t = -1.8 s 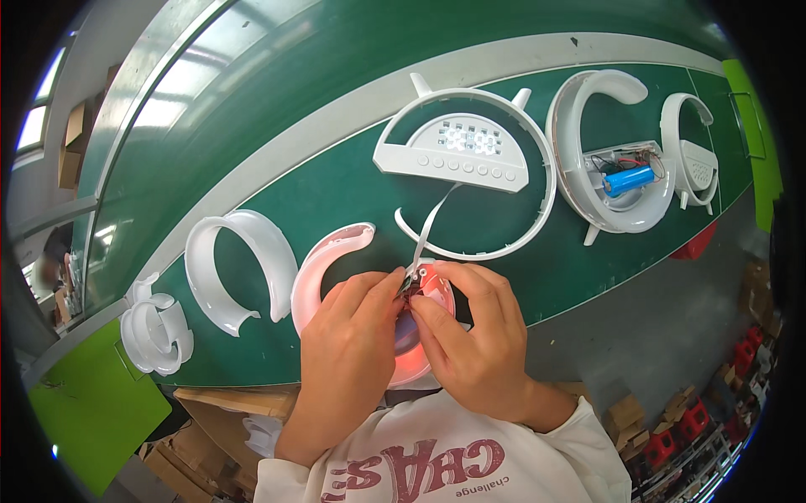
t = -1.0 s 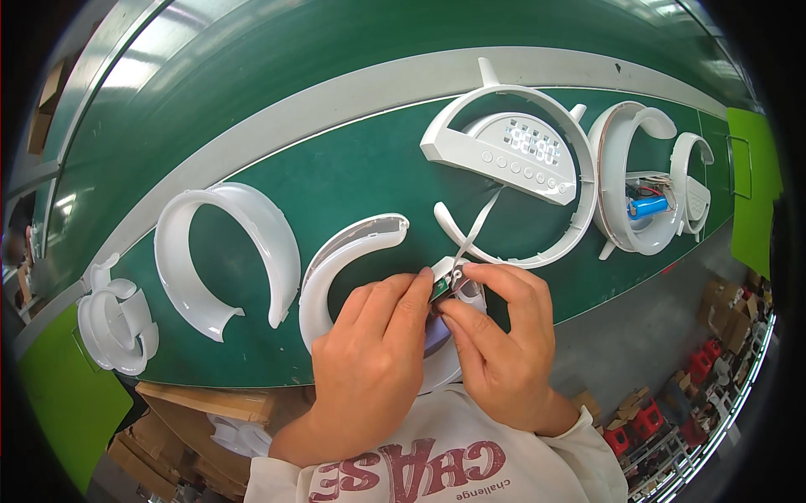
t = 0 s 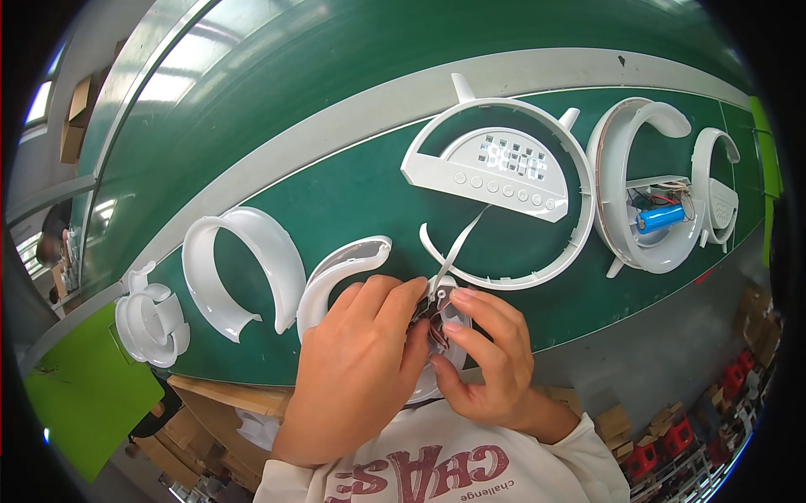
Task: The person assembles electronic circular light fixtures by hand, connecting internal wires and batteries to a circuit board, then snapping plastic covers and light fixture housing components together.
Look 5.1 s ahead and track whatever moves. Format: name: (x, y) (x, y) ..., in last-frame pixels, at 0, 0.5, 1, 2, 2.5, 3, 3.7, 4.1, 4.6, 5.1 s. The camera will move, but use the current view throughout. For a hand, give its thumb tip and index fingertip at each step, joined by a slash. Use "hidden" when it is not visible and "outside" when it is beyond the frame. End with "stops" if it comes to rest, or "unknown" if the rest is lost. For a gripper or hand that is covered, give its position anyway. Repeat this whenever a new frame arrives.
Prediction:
white C-shaped lamp housing with purple battery: (384, 324) (389, 323) (394, 330) (395, 345) (399, 344) (388, 347) (388, 347) (388, 347) (394, 323) (308, 318)
white ring cover with clock display and buttons: (497, 184) (497, 184) (497, 184) (500, 188) (501, 189) (492, 185) (578, 272) (605, 240) (574, 261) (482, 282)
left hand: (418, 327)/(419, 287) (407, 333)/(413, 295) (399, 337)/(424, 310) (477, 235)/(535, 217) (472, 232)/(535, 205) (401, 170)/(401, 143) (633, 238)/(633, 136) (452, 284)/(459, 218) (385, 348)/(367, 319) (285, 340)/(284, 327)
right hand: (433, 346)/(444, 324) (430, 348)/(441, 333) (439, 357)/(451, 351) (428, 353)/(424, 351) (424, 359)/(427, 354) (521, 283)/(564, 233) (600, 278)/(583, 187) (663, 251)/(646, 187) (637, 269)/(624, 201) (525, 277)/(527, 242)

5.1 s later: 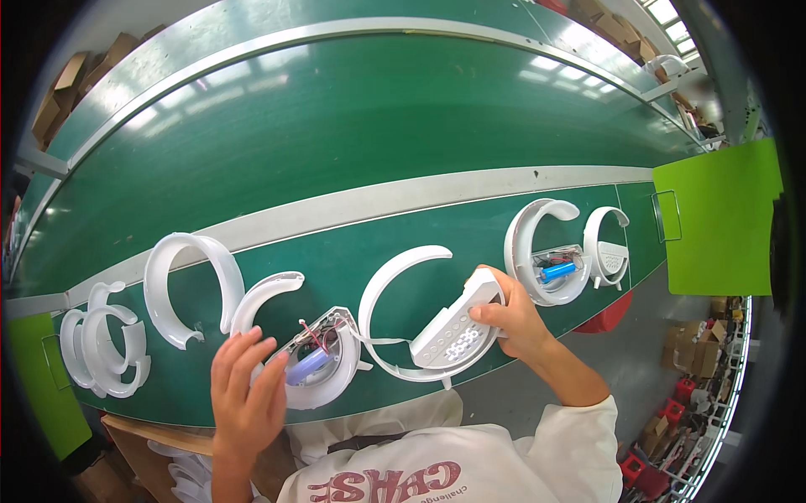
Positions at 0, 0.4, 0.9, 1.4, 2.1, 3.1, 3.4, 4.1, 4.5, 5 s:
white ring cover with clock display and buttons: (438, 322) (436, 324) (436, 329) (435, 331) (438, 328) (444, 337) (444, 335) (440, 294) stops
left hand: (273, 375)/(281, 358) (407, 413)/(404, 382) (412, 384)/(410, 359) (410, 388)/(408, 363) (405, 386)/(404, 355) (408, 393)/(405, 362) (407, 391)/(406, 360) (388, 454)/(396, 426) (304, 379)/(302, 360) (321, 363)/(315, 344)
right hand: (470, 313)/(467, 294) (463, 313)/(461, 296) (467, 320)/(462, 301) (465, 322)/(460, 304) (477, 316)/(463, 290) (485, 335)/(479, 310) (485, 332)/(478, 307) (485, 259)/(484, 234) (326, 345)/(325, 332) (357, 360)/(359, 353)

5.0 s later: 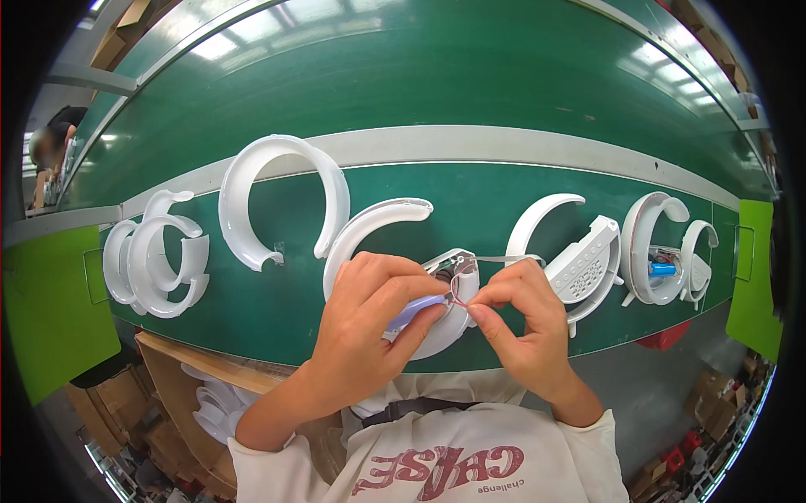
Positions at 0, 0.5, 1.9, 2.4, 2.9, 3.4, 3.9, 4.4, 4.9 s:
white C-shaped lamp housing with purple battery: (403, 289) (405, 285) (410, 294) (406, 286) (421, 289) (411, 303) (414, 306) (420, 298) (419, 305)
left hand: (430, 312)/(435, 288) (423, 346)/(431, 331) (429, 295)/(447, 286) (439, 348)/(477, 321) (428, 300)/(450, 276) (418, 305)/(436, 284) (445, 304)/(464, 293) (436, 306)/(464, 308) (433, 308)/(457, 283)
right hand: (470, 315)/(477, 307) (448, 351)/(459, 340) (466, 307)/(473, 298) (490, 311)/(500, 300) (474, 311)/(482, 298) (470, 302)/(472, 296) (482, 318)/(490, 308) (477, 334)/(484, 328) (477, 314)/(478, 310)

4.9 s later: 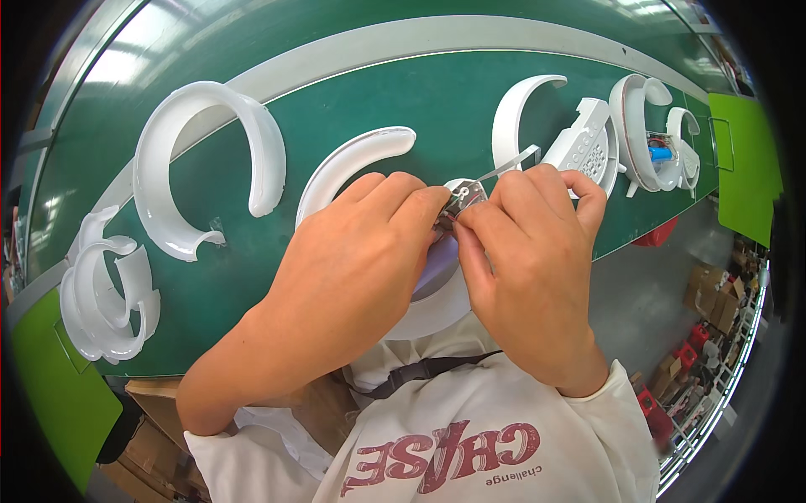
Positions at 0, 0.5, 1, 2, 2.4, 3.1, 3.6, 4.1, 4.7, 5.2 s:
white C-shaped lamp housing with purple battery: (401, 241) (400, 241) (397, 241) (399, 242) (399, 241) (401, 243) (403, 247) (401, 252) (399, 256) (399, 259)
right hand: (477, 234)/(478, 227) (475, 234)/(480, 228) (472, 237)/(476, 221) (472, 239)/(472, 220) (471, 235)/(474, 220) (479, 249)/(489, 220) (495, 264)/(498, 253) (495, 290)/(512, 285) (475, 314)/(474, 284) (483, 318)/(477, 289)

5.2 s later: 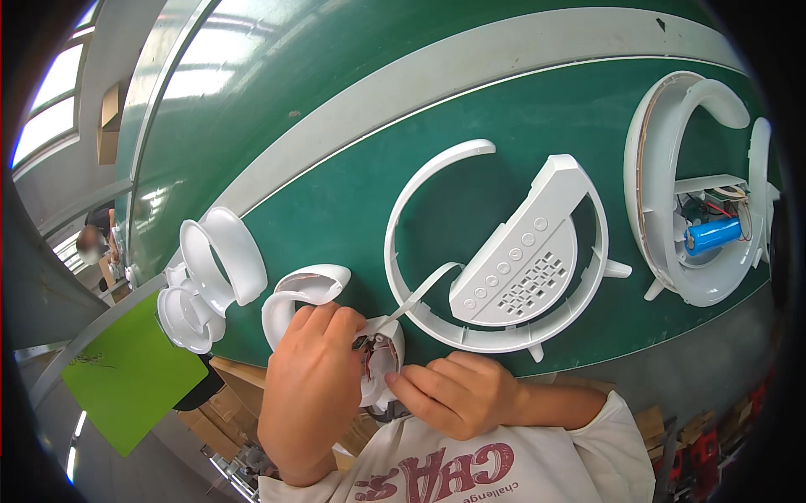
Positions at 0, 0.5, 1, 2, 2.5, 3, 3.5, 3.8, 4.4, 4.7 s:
white C-shaped lamp housing with purple battery: (338, 340) (340, 341) (327, 331) (327, 337) (326, 345) (326, 340) (332, 339) (333, 348) (349, 370) (354, 373)
left hand: (350, 353)/(353, 333) (360, 354)/(356, 335) (335, 342)/(339, 322) (351, 348)/(349, 321) (338, 369)/(327, 347) (365, 377)/(351, 378) (340, 345)/(325, 343) (377, 372)/(350, 359) (353, 351)/(332, 342) (348, 323)/(332, 322)
right hand: (416, 394)/(397, 375) (419, 394)/(402, 377) (421, 392)/(406, 373) (431, 377)/(408, 364) (437, 371)/(413, 356) (380, 388)/(373, 379) (395, 365)/(388, 364) (426, 324)/(413, 297) (394, 313)/(378, 315) (383, 320)/(368, 320)

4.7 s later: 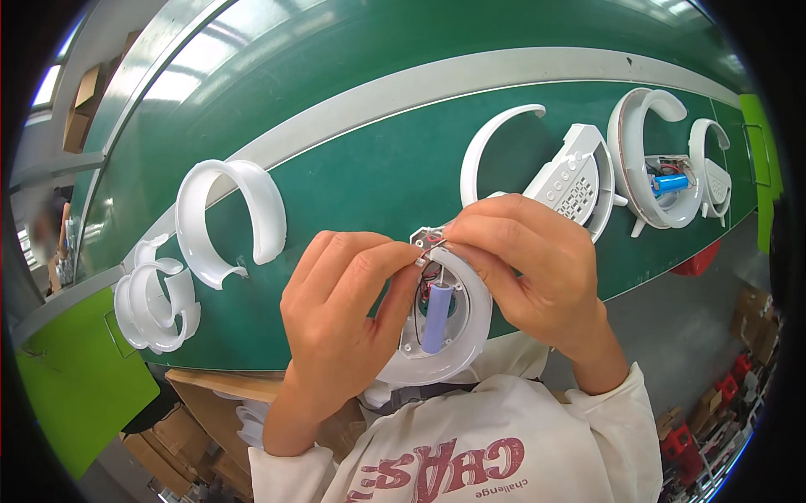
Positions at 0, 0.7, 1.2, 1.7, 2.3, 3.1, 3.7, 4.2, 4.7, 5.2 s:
white C-shaped lamp housing with purple battery: (423, 309) (416, 309) (409, 318) (410, 321) (422, 317) stops
left hand: (406, 264)/(407, 248) (397, 298)/(387, 269) (404, 299)/(405, 265) (396, 304)/(403, 268) (413, 291)/(416, 266) (390, 303)/(393, 263) (397, 300)/(397, 275) (396, 300)/(397, 276) (397, 299)/(397, 277) (403, 297)/(401, 272)
right hand: (457, 246)/(458, 233) (464, 293)/(456, 276) (454, 293)/(452, 274) (451, 277)/(433, 256) (466, 276)/(462, 271) (448, 289)/(449, 272) (448, 278)/(439, 271) (460, 274)/(442, 266) stops

